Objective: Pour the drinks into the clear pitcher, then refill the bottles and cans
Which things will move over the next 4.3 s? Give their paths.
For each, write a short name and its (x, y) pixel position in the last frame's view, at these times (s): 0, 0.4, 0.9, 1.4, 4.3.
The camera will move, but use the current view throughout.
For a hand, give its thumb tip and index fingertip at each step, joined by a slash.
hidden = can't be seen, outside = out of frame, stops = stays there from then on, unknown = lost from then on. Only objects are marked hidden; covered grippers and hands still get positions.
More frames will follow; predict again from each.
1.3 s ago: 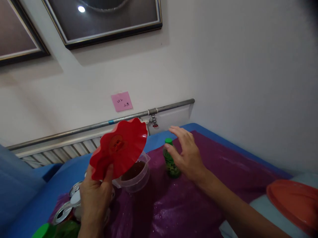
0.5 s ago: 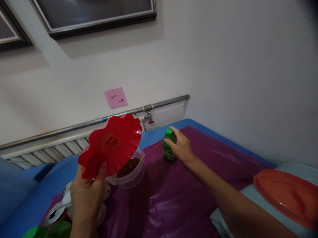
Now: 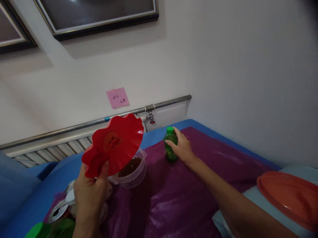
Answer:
clear plastic pitcher: (132, 172) (132, 172) (132, 172) (132, 172) (134, 179)
right hand: (167, 139)/(170, 127) (166, 139)/(171, 126) (171, 133)/(175, 123) (146, 165)/(140, 154) (145, 184)/(140, 155)

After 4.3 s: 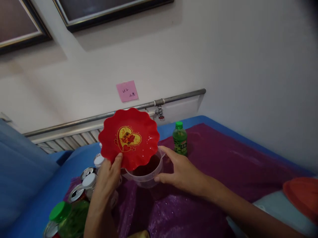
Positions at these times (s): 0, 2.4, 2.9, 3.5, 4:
red scalloped plastic plate: hidden (149, 142) (201, 193) (199, 191) (199, 191)
right hand: (157, 178)/(152, 150) (198, 133)/(199, 115) (214, 161)/(201, 152) (295, 209)/(279, 189) outside

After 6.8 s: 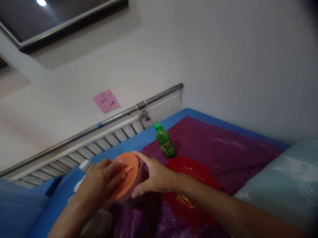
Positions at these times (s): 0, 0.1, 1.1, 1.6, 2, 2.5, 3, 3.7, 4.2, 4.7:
left hand: (122, 171)/(125, 168) (122, 171)/(126, 169) (125, 171)/(122, 168) (126, 170)/(125, 167) (125, 169)/(127, 168) (86, 168)/(93, 162) (108, 168)/(116, 160) (118, 172)/(120, 162) (122, 173)/(125, 167) (119, 171)/(125, 166)
right hand: (132, 199)/(128, 152) (132, 199)/(128, 153) (132, 200)/(129, 158) (132, 200)/(128, 154) (134, 200)/(132, 151) (133, 188)/(129, 150) (130, 198)/(124, 177) (128, 199)/(124, 177) stops

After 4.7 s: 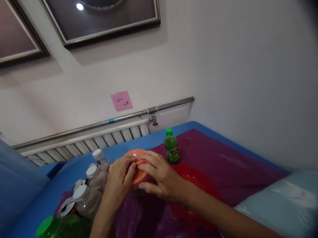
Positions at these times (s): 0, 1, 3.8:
left hand: (134, 163)/(138, 160) (135, 163)/(139, 161) (91, 155)/(104, 168)
right hand: (140, 189)/(137, 168) (142, 188)/(138, 166) (173, 137)/(176, 135)

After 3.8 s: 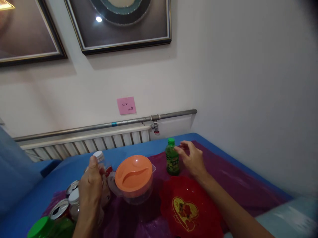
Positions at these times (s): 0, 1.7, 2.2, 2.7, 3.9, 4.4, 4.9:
red scalloped plastic plate: (189, 208) (189, 208) (189, 208) (189, 208) (186, 204) (180, 197) (180, 200)
left hand: (94, 156)/(105, 171) outside outside/(173, 233) (105, 169)/(100, 168) (172, 208)/(174, 207) (166, 208)/(170, 206) (120, 169)/(111, 158)
right hand: (175, 146)/(178, 145) (173, 171)/(165, 146) (172, 172)/(165, 146) (173, 163)/(172, 139) (175, 162)/(173, 138) (174, 163)/(172, 140) (175, 159)/(174, 137)

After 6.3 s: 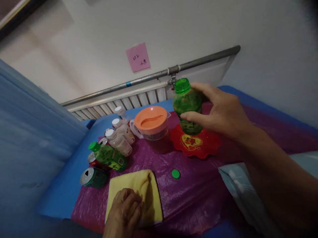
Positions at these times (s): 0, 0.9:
left hand: (142, 201)/(144, 205) (142, 183)/(142, 172)
right hand: (185, 112)/(184, 87) (181, 115)/(178, 90)

